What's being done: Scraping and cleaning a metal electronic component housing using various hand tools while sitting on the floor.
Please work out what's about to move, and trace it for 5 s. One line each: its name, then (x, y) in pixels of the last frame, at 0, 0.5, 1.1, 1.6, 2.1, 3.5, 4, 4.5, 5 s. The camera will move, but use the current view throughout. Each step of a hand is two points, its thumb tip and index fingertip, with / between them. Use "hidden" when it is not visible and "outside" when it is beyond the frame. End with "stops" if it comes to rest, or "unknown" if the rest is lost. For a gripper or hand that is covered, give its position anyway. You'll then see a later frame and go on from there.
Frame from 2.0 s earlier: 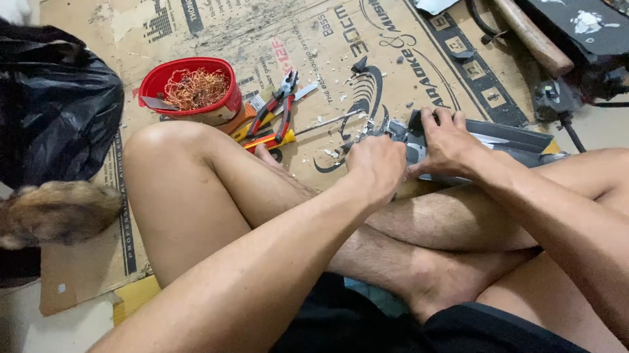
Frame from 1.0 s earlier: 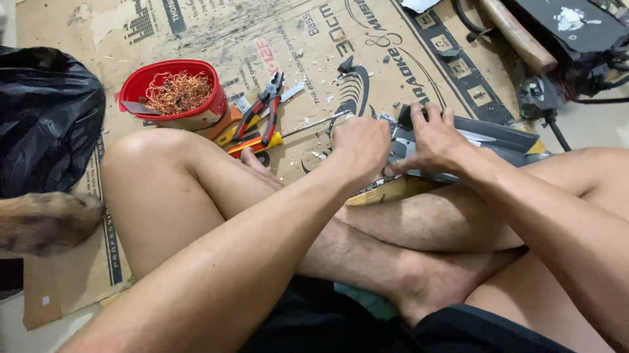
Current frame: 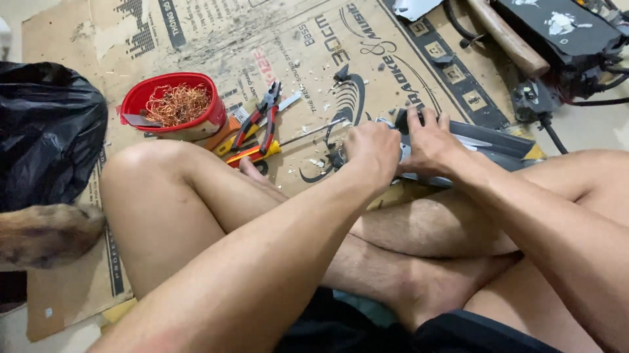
left hand: (383, 150)/(379, 149) (377, 141)/(375, 145) (381, 152)/(372, 149) (383, 135)/(381, 144) (384, 145)/(381, 151) (377, 158)/(374, 164) (373, 161)/(373, 172) (354, 168)/(356, 173) (349, 168)/(357, 166)
right hand: (394, 169)/(414, 110) (392, 167)/(412, 106) (391, 169)/(413, 107) (391, 170)/(412, 107) (400, 160)/(416, 106) (393, 168)/(409, 107) (389, 170)/(413, 110) (384, 174)/(412, 109) (378, 172)/(408, 107)

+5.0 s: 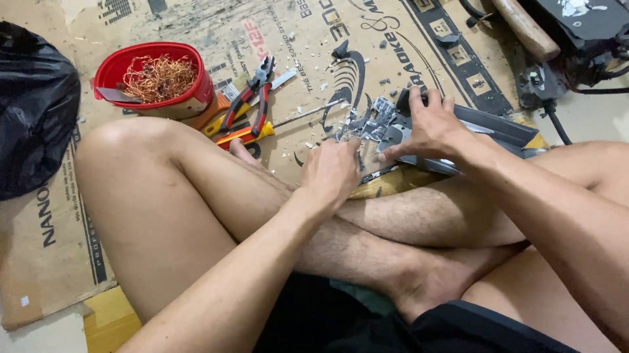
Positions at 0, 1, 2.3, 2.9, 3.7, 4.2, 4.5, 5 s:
left hand: (350, 152)/(359, 150) (372, 139)/(373, 143) (381, 121)/(381, 131) (375, 133)/(374, 135) (383, 144)/(376, 148) (383, 142)/(378, 137) (373, 167)/(372, 167) (383, 152)/(376, 158)
right hand: (380, 157)/(414, 88) (387, 157)/(414, 92) (392, 149)/(414, 89) (393, 156)/(416, 92) (389, 155)/(414, 89) (392, 151)/(420, 85) (387, 157)/(417, 89) (386, 155)/(418, 89)

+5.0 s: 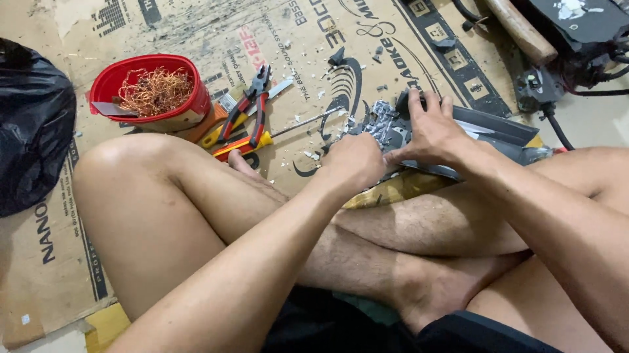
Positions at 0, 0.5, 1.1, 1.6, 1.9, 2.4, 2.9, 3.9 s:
left hand: (381, 157)/(374, 163) (387, 157)/(378, 167) (377, 158)/(373, 163) (364, 162)/(363, 166) (359, 161)/(365, 158) (365, 154)/(366, 161) (374, 150)/(370, 161) (375, 138)/(370, 142)

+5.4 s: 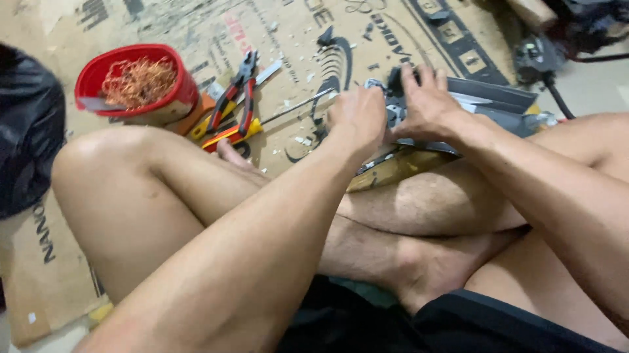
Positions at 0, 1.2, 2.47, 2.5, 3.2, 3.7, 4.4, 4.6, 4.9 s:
left hand: (375, 126)/(369, 116) (371, 132)/(358, 121) (378, 135)/(366, 125) (378, 136)/(366, 126) (371, 112)/(369, 117) (376, 142)/(369, 149) (372, 110)/(371, 116) (365, 123)/(363, 127) (362, 129)/(363, 132)
right hand: (388, 141)/(406, 64) (381, 142)/(403, 60) (387, 138)/(408, 66) (388, 137)/(410, 65) (390, 130)/(398, 63) (387, 143)/(410, 73) (383, 159)/(402, 79) stops

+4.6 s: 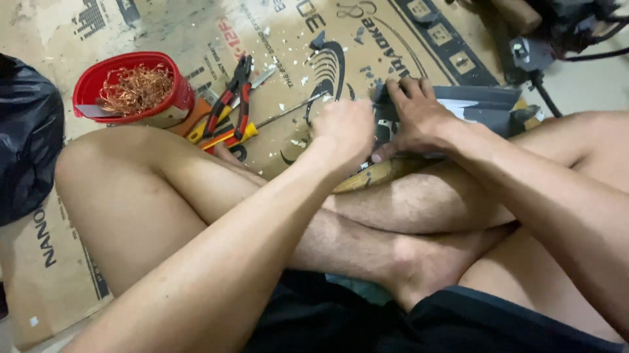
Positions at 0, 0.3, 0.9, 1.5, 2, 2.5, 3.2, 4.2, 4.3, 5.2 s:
gray metal housing: (439, 121) (441, 120) (445, 116) (446, 111) (446, 106) (447, 109) (445, 106) (446, 106) (447, 106) (447, 100)
small yellowish scraper tool: hidden hidden hidden (335, 131) (340, 125) (337, 125) (333, 126) (336, 127) (337, 127) (341, 116)
left hand: (357, 125)/(355, 129) (353, 131)/(355, 133) (356, 159)/(358, 159) (344, 159)/(353, 152) (349, 146)/(357, 126) (377, 132)/(359, 121) (341, 145)/(352, 126) (344, 145)/(353, 130) (346, 146)/(355, 132) (351, 138)/(355, 118)
right hand: (374, 161)/(390, 81) (376, 161)/(392, 80) (374, 157)/(398, 85) (375, 145)/(415, 72) (370, 133)/(418, 64) (377, 134)/(419, 68) (364, 132)/(418, 65) (368, 134)/(418, 67) (368, 134)/(417, 70) (366, 129)/(415, 66)

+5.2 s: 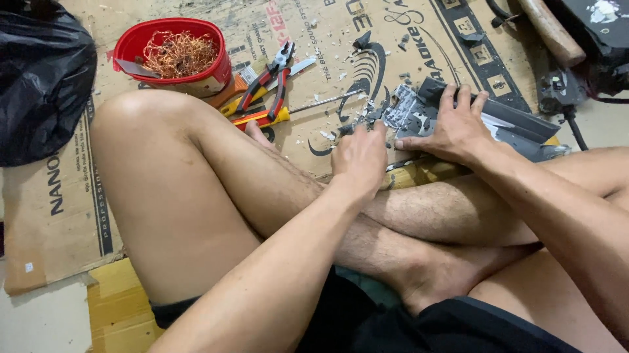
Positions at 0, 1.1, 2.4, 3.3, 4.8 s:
gray metal housing: (473, 125) (475, 125) (478, 126) (472, 127) (464, 111)
small yellowish scraper tool: (366, 123) (369, 121) (369, 126) (371, 126) (333, 74)
left hand: (373, 146)/(379, 127) (376, 140)/(388, 132) (375, 139)/(387, 132) (399, 141)/(388, 150) (276, 85)/(253, 66)
right hand: (390, 139)/(446, 87) (391, 139)/(452, 85) (391, 136)/(450, 86) (399, 140)/(454, 87) (427, 165)/(432, 117)

